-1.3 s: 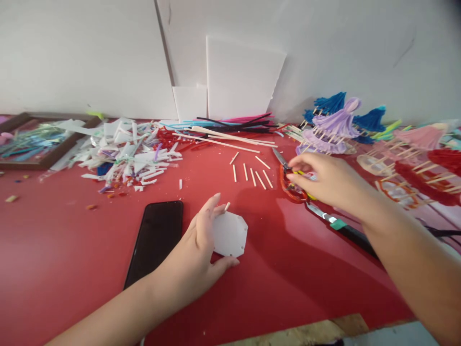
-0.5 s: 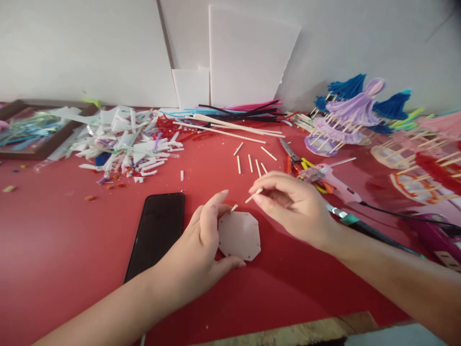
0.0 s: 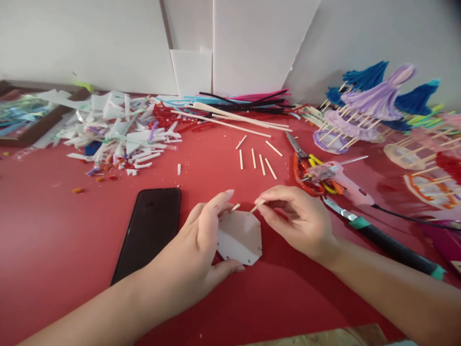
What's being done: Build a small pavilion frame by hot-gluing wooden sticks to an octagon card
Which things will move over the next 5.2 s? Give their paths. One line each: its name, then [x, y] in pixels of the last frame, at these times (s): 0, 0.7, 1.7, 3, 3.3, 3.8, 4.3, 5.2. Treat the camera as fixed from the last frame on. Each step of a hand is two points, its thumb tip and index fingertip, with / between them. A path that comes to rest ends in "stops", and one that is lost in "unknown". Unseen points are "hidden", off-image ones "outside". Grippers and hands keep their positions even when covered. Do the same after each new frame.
short wooden stick: [256, 208] [253, 211] [255, 211] [249, 211] [250, 210] [250, 210] [250, 210] [236, 208]
short wooden stick: [270, 168] [270, 168] [270, 168] [266, 212] [264, 216] stops
left hand: [236, 259]/[232, 195] [236, 259]/[232, 195] [237, 263]/[229, 194] [239, 247]/[226, 190] [245, 272]/[233, 196] [243, 270]/[232, 197] [244, 269]/[234, 196] [236, 261]/[231, 199]
right hand: [262, 211]/[261, 200] [259, 214]/[256, 213] [264, 211]/[261, 197] [274, 215]/[273, 207] [272, 217]/[269, 212] [271, 219]/[267, 217] [269, 221]/[265, 220] unknown

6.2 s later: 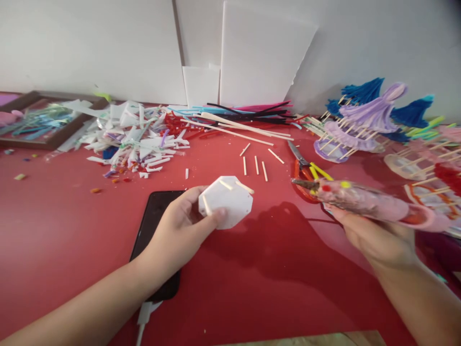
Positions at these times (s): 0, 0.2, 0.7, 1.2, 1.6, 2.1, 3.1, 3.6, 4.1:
white octagon card: [226, 202] [223, 200] [224, 203] [224, 201] [225, 201] [227, 202] [228, 207] [236, 223] [240, 225]
pink hot glue gun: [371, 205] [340, 213] [317, 224] [318, 211] [311, 202] [309, 201] [310, 204] [333, 180] [336, 187]
short wooden stick: [225, 185] [214, 178] [226, 182] [229, 191] [230, 194] [234, 199] [234, 188] [250, 199] [248, 204]
short wooden stick: [245, 187] [233, 176] [246, 183] [248, 192] [249, 195] [252, 200] [252, 190] [260, 203] [262, 209]
left hand: [228, 205]/[223, 191] [226, 202]/[220, 195] [225, 208]/[221, 201] [225, 209]/[224, 203] [225, 208]/[223, 200] [225, 211]/[222, 205] [225, 215]/[225, 200] [234, 235]/[233, 198] [233, 242]/[232, 196]
right hand: [333, 198]/[326, 187] [315, 212]/[308, 210] [309, 223]/[304, 220] [303, 224]/[297, 223] [305, 223]/[304, 233] [302, 223]/[300, 227] [299, 218]/[297, 223] [329, 183]/[342, 198] [290, 148]/[293, 144]

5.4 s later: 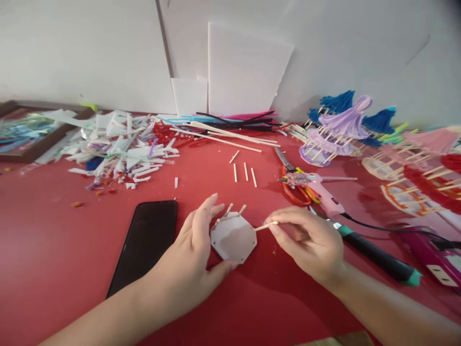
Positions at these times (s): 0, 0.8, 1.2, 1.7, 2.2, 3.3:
white octagon card: [233, 237] [234, 238] [235, 238] [234, 238] [235, 239] [237, 250]
short wooden stick: [228, 210] [229, 210] [230, 210] [229, 210] [229, 211] [236, 221]
short wooden stick: [241, 210] [243, 210] [243, 210] [243, 210] [242, 211] [250, 223]
short wooden stick: [265, 226] [260, 227] [259, 224] [257, 224] [258, 224] [265, 241]
left hand: [229, 256]/[217, 199] [230, 256]/[222, 202] [230, 257]/[223, 202] [231, 257]/[224, 203] [232, 258]/[225, 203] [220, 269]/[227, 209]
right hand: [273, 226]/[272, 222] [267, 228]/[263, 226] [267, 225]/[263, 224] [263, 226]/[259, 227] [276, 255]/[273, 249] [234, 203]/[230, 202]

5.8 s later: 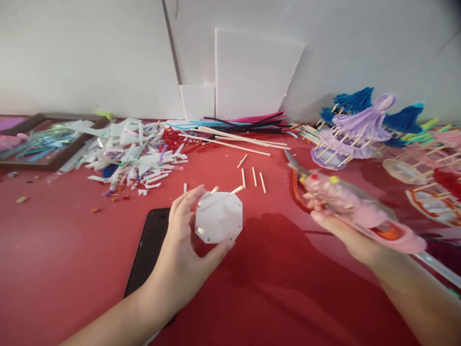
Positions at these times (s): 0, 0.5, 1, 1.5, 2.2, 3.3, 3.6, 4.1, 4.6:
pink hot glue gun: [357, 209] [320, 238] [315, 237] [309, 237] [310, 236] [307, 245] [305, 244] stops
short wooden stick: [199, 201] [202, 201] [210, 213] [216, 216] [217, 218] [199, 207] [201, 208] stops
short wooden stick: [214, 190] [217, 187] [226, 197] [232, 201] [233, 202] [212, 190] [215, 192] stops
short wooden stick: [237, 189] [240, 188] [251, 198] [256, 203] [256, 203] [236, 188] [240, 190] stops
left hand: [227, 237]/[206, 193] [227, 234]/[207, 192] [226, 238]/[213, 195] [226, 240]/[217, 196] [226, 240]/[217, 196] [224, 230]/[214, 201] [224, 233]/[213, 196] [224, 234]/[208, 192] [223, 235]/[208, 192]
right hand: [312, 205]/[308, 197] [301, 231]/[299, 232] unknown

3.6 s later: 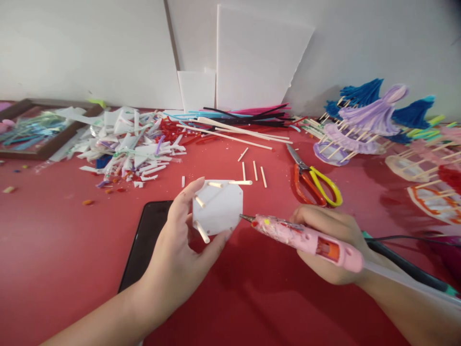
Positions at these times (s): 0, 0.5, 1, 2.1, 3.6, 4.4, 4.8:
white octagon card: [218, 209] [219, 207] [218, 206] [222, 198] [230, 199] stops
pink hot glue gun: [306, 239] [307, 238] [306, 236] [305, 240] [302, 251] stops
short wooden stick: [199, 201] [202, 201] [202, 201] [206, 196] [217, 201] [223, 206] [222, 207]
short wooden stick: [214, 185] [216, 184] [216, 183] [211, 177] [224, 180] [229, 184] [227, 186]
short wooden stick: [241, 183] [241, 181] [242, 181] [234, 168] [245, 169] [250, 173] [249, 174]
left hand: [223, 227]/[211, 188] [222, 229]/[206, 184] [221, 229]/[207, 184] [218, 229]/[204, 181] [224, 226]/[212, 183] [222, 229]/[215, 187] [222, 229]/[214, 188]
right hand: [302, 231]/[302, 238] [302, 233]/[324, 247] [304, 230]/[320, 243] [302, 229]/[312, 244] [295, 240]/[303, 252] [298, 240]/[320, 257] [300, 239]/[305, 253]

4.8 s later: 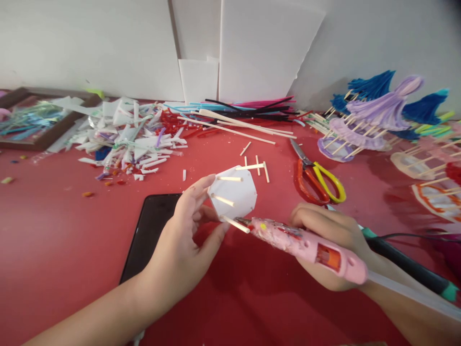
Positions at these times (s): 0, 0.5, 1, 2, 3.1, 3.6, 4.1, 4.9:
white octagon card: [233, 193] [230, 193] [241, 213] [250, 226] [249, 233] stops
pink hot glue gun: [308, 246] [329, 181] [363, 146] hidden [349, 181] stops
short wooden stick: [224, 200] [218, 194] [248, 184] [235, 232] [228, 232] stops
short wooden stick: [230, 179] [224, 174] [239, 185] hidden [233, 210] stops
short wooden stick: [252, 166] [246, 164] [244, 177] [240, 201] [247, 202] stops
short wooden stick: [246, 148] [246, 148] [246, 148] [246, 148] [272, 195] [268, 201] [265, 206] [263, 206]
left hand: [224, 223]/[216, 180] [223, 221]/[213, 180] [227, 240]/[223, 192] [231, 241]/[228, 197] [222, 231]/[230, 195] [226, 235]/[230, 197] stops
right hand: [303, 234]/[308, 247] [311, 201]/[314, 209] [344, 178]/[339, 161] [301, 151]/[288, 147] [272, 201]/[268, 175] [271, 206]/[269, 194] [268, 210]/[264, 200] [266, 211]/[263, 204]

